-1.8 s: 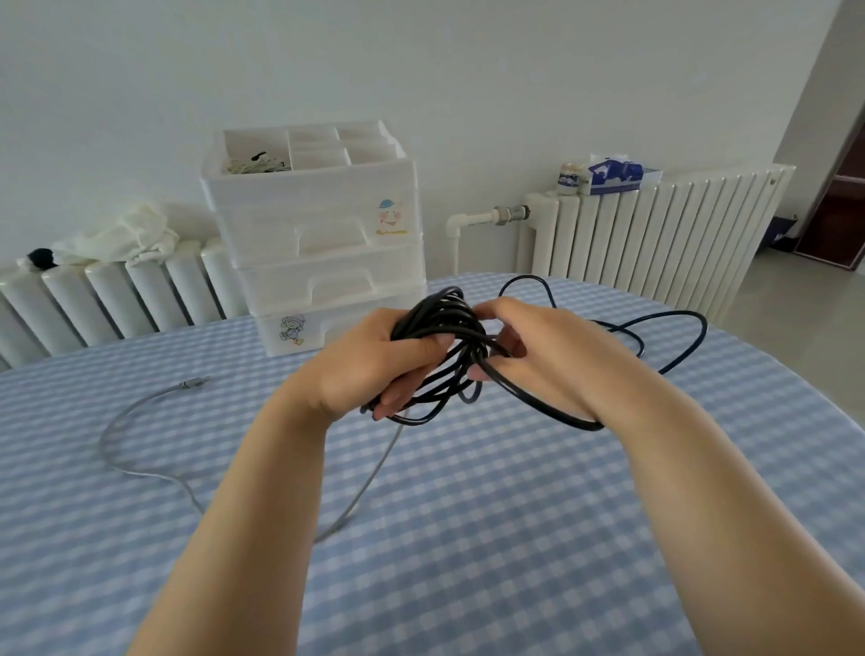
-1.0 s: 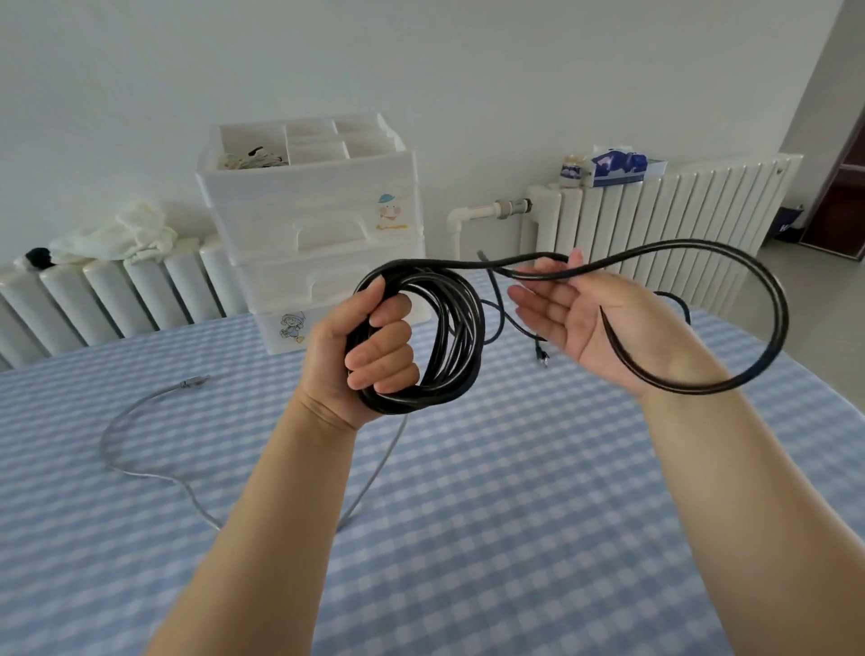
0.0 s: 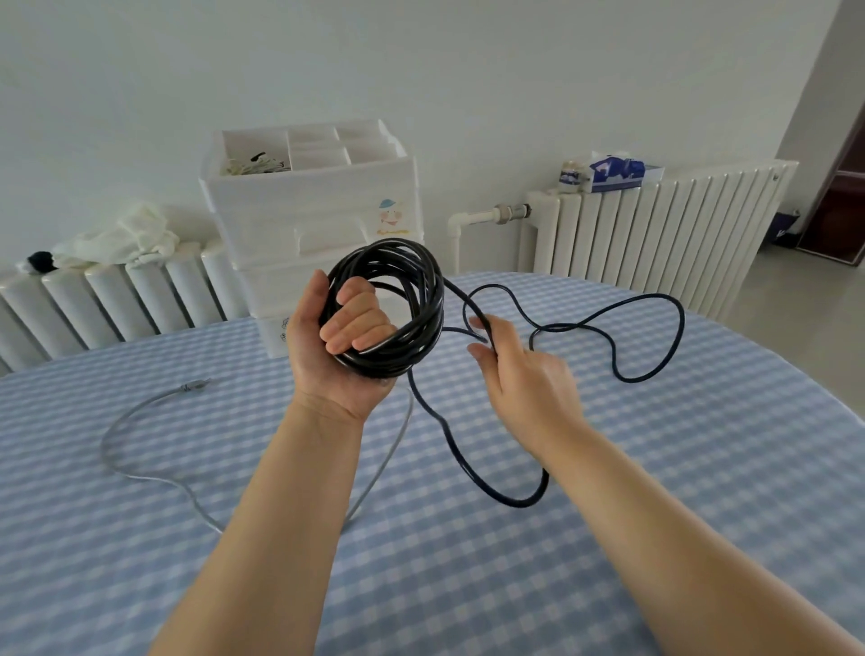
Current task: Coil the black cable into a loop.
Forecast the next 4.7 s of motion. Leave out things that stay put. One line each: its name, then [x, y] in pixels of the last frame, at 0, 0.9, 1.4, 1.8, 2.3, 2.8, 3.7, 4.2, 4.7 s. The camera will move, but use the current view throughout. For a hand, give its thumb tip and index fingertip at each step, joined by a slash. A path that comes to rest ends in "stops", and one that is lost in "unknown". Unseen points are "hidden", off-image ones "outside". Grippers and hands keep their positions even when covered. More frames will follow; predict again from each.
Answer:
black cable: [389, 310] [343, 303] [351, 291] [396, 304] [424, 327] [449, 366] [447, 362] [469, 364] [450, 359]
left hand: [348, 277]/[358, 300] [245, 281]/[321, 305] [346, 250]/[378, 322] [438, 285]/[414, 327] [473, 323]/[438, 344] [470, 372]/[455, 409] [474, 320]/[452, 368] [496, 377]/[483, 395] [479, 356]/[462, 370]
right hand: [472, 345]/[476, 316] [376, 416]/[382, 397] [397, 422]/[391, 394] [414, 432]/[401, 405] [432, 400]/[416, 392] [451, 417]/[413, 398] [491, 335]/[473, 330] [491, 299]/[478, 305] [478, 306]/[485, 315]

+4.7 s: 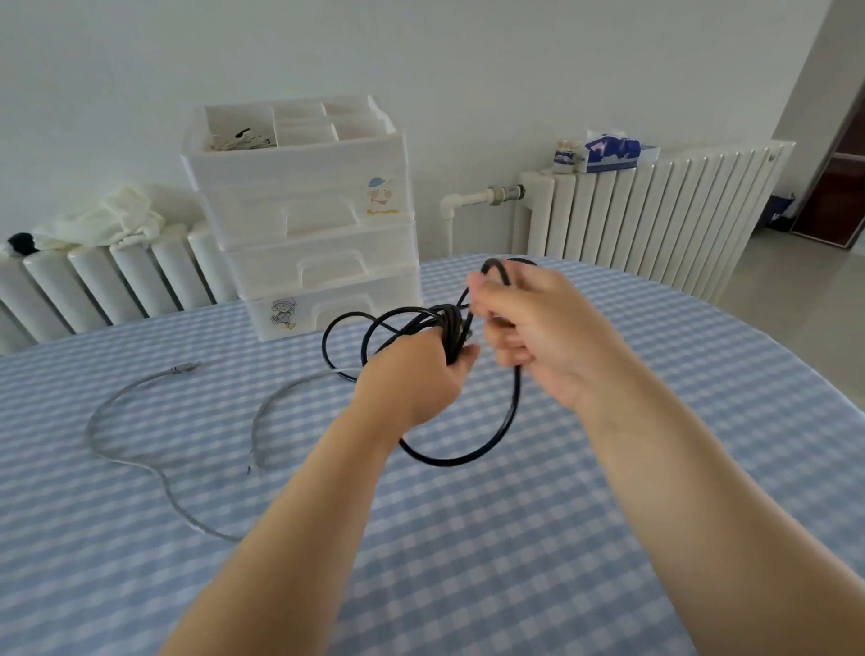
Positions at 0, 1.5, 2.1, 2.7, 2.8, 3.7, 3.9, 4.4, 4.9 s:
black cable: [439, 338] [365, 289] [393, 300] [416, 378] [413, 381] [447, 379] [448, 340] [400, 297] [339, 303]
gray network cable: [173, 503] [66, 530] [59, 534] [84, 618] [120, 615] [403, 558] stops
left hand: [469, 336]/[453, 350] [316, 248]/[367, 293] [435, 283]/[416, 338] [435, 289]/[456, 372] [449, 305]/[452, 370] [466, 352]/[488, 379] [445, 324]/[445, 332] [379, 268]/[371, 283] [331, 270]/[339, 266]
right hand: [467, 284]/[474, 292] [444, 391]/[417, 347] [424, 395]/[424, 377] [431, 337]/[431, 328] [437, 334]/[431, 327] [484, 296]/[503, 321] [490, 281]/[488, 304] [489, 333]/[491, 364] [468, 315]/[473, 326]

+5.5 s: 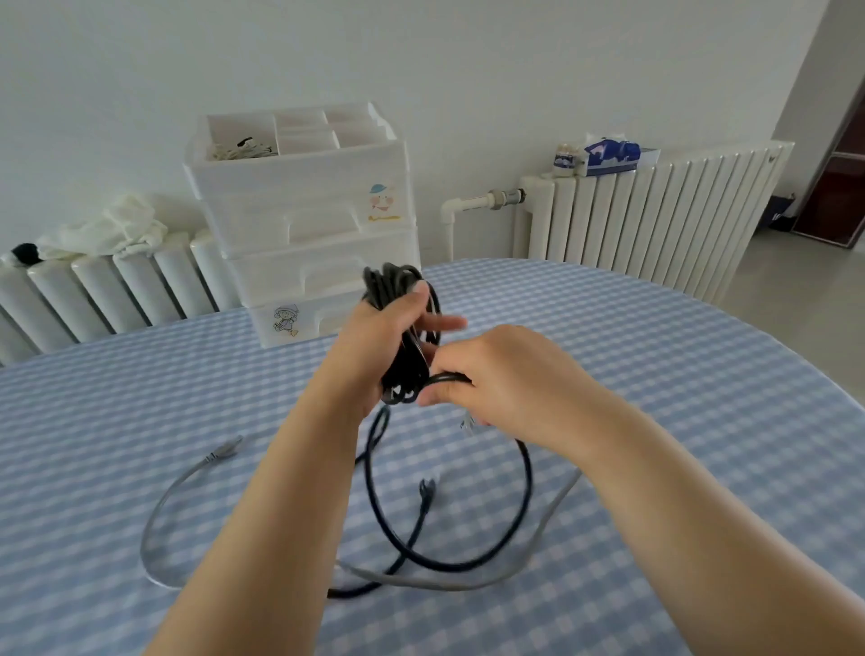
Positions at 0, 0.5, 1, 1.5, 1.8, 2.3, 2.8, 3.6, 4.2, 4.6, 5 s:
black cable: [403, 338] [441, 396] [439, 389] [446, 385] [445, 371] [439, 341] [436, 319] [377, 282] [350, 281] [425, 362] [441, 375]
gray network cable: [409, 583] [409, 614] [413, 607] [422, 595] [422, 595] [422, 595] [422, 595] [429, 546] [431, 525] stops
left hand: [427, 283]/[439, 304] [447, 288]/[461, 411] [482, 405]/[450, 423] [462, 351]/[443, 377] [444, 324]/[433, 358] [423, 280]/[428, 315] [396, 259]/[408, 292] [393, 262]/[418, 332] [366, 252]/[404, 327] [414, 275]/[444, 387] [420, 283]/[459, 402]
right hand: [413, 390]/[434, 391] [422, 375]/[454, 366] [452, 375]/[479, 380] [486, 307]/[496, 308] [497, 302]/[467, 265] [505, 300]/[498, 245] [474, 342]/[464, 345] [405, 397]/[378, 367] [409, 404]/[406, 397] [395, 391]/[425, 385] [421, 353]/[458, 331]

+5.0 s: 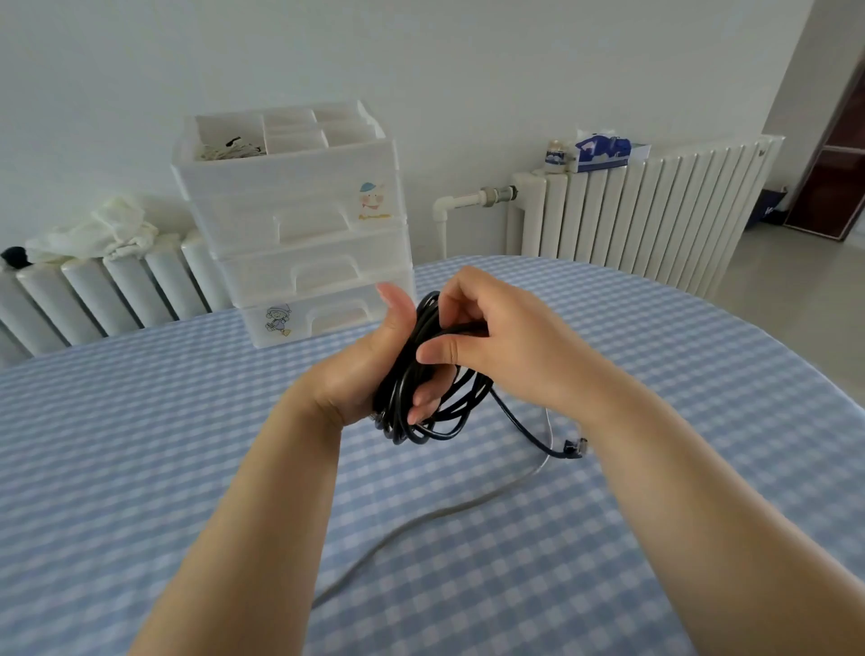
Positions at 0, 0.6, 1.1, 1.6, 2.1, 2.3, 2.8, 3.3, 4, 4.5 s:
black cable: [427, 372] [452, 382] [460, 365] [472, 358] [370, 282] [345, 278] [365, 277] [341, 289] [370, 293] [406, 313]
left hand: [403, 280]/[445, 398] [477, 373]/[434, 401] [457, 343]/[433, 355] [465, 314]/[445, 327] [330, 255]/[326, 276] [310, 256]/[307, 279] [345, 257]/[352, 285] [326, 251]/[333, 283] [356, 242]/[370, 268] [403, 258]/[417, 300]
right hand: [407, 350]/[444, 327] [451, 316]/[485, 310] [498, 269]/[493, 279] [503, 248]/[481, 269] [436, 341]/[434, 324] [441, 343]/[440, 340] [457, 332]/[437, 320] [439, 364]/[421, 339] [458, 307]/[453, 259] [444, 315]/[435, 290]

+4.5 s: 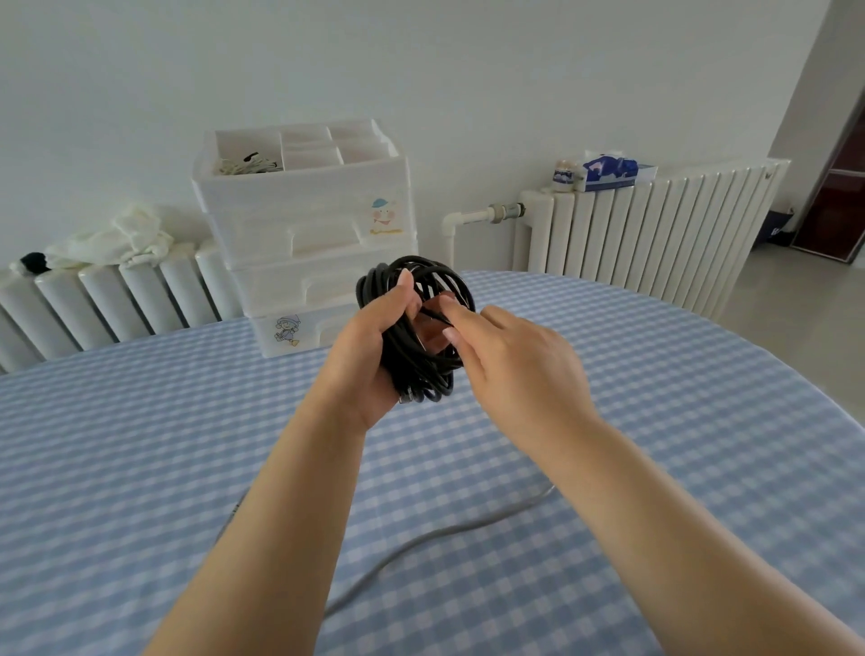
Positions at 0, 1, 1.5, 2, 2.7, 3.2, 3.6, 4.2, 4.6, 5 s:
black cable: [416, 329] [470, 368] [456, 362] [458, 364] [453, 350] [386, 341] [337, 352] [326, 333] [334, 333] [338, 328]
left hand: [416, 275]/[429, 316] [458, 344]/[439, 352] [448, 336]/[445, 305] [448, 340]/[428, 276] [433, 339]/[433, 321] [368, 335]/[364, 328] [324, 350]/[327, 339] [303, 302]/[301, 309] [305, 279]/[326, 314] [299, 276]/[330, 309]
right hand: [454, 331]/[446, 307] [489, 287]/[452, 320] [456, 308]/[463, 298] [474, 352]/[473, 303] [468, 329]/[482, 310] [453, 292]/[442, 306] [335, 294]/[333, 241] [372, 292]/[369, 289] [361, 282]/[338, 270] [393, 264]/[367, 320]

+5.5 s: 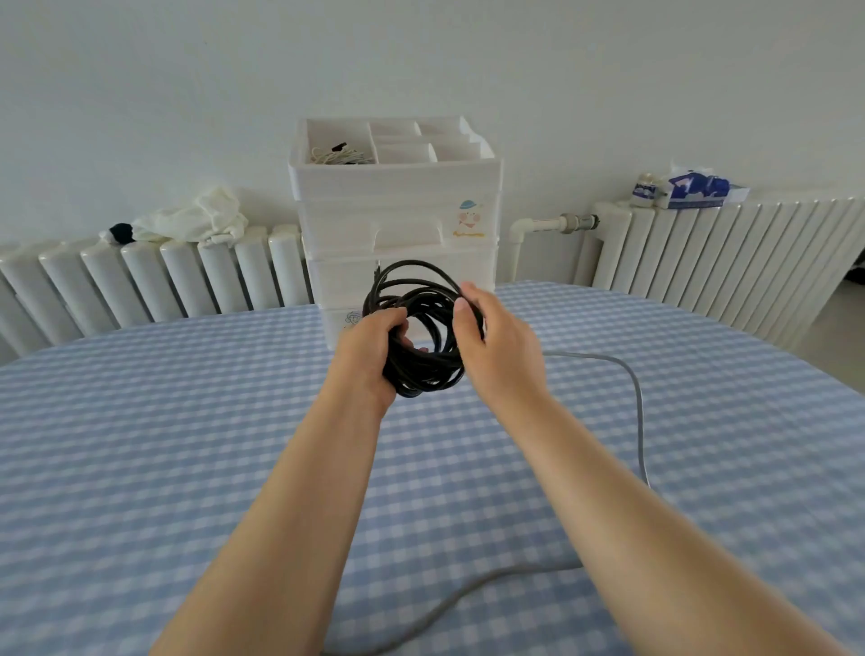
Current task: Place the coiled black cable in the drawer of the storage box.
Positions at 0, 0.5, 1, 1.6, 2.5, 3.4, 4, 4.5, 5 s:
black cable: [422, 334] [407, 332] [386, 343] [359, 341] [347, 294] [393, 225] [397, 243] [399, 268] [403, 265]
white plastic drawer: [403, 277] [403, 277] [403, 277] [403, 277] [412, 300] [421, 317] stops
left hand: [406, 318]/[408, 319] [384, 281]/[394, 301] [344, 284]/[344, 283] [337, 318]/[311, 288] [323, 270]/[316, 260] [382, 216]/[385, 206] [393, 230]/[401, 210] [384, 271]/[382, 279] [359, 278]/[368, 284]
right hand: [457, 302]/[456, 286] [452, 309]/[448, 284] [405, 281]/[413, 293] [451, 290]/[434, 263] [387, 315]/[404, 313] [426, 135]/[382, 200] [412, 176]/[407, 214] [418, 265]/[413, 275] [423, 281]/[429, 289]

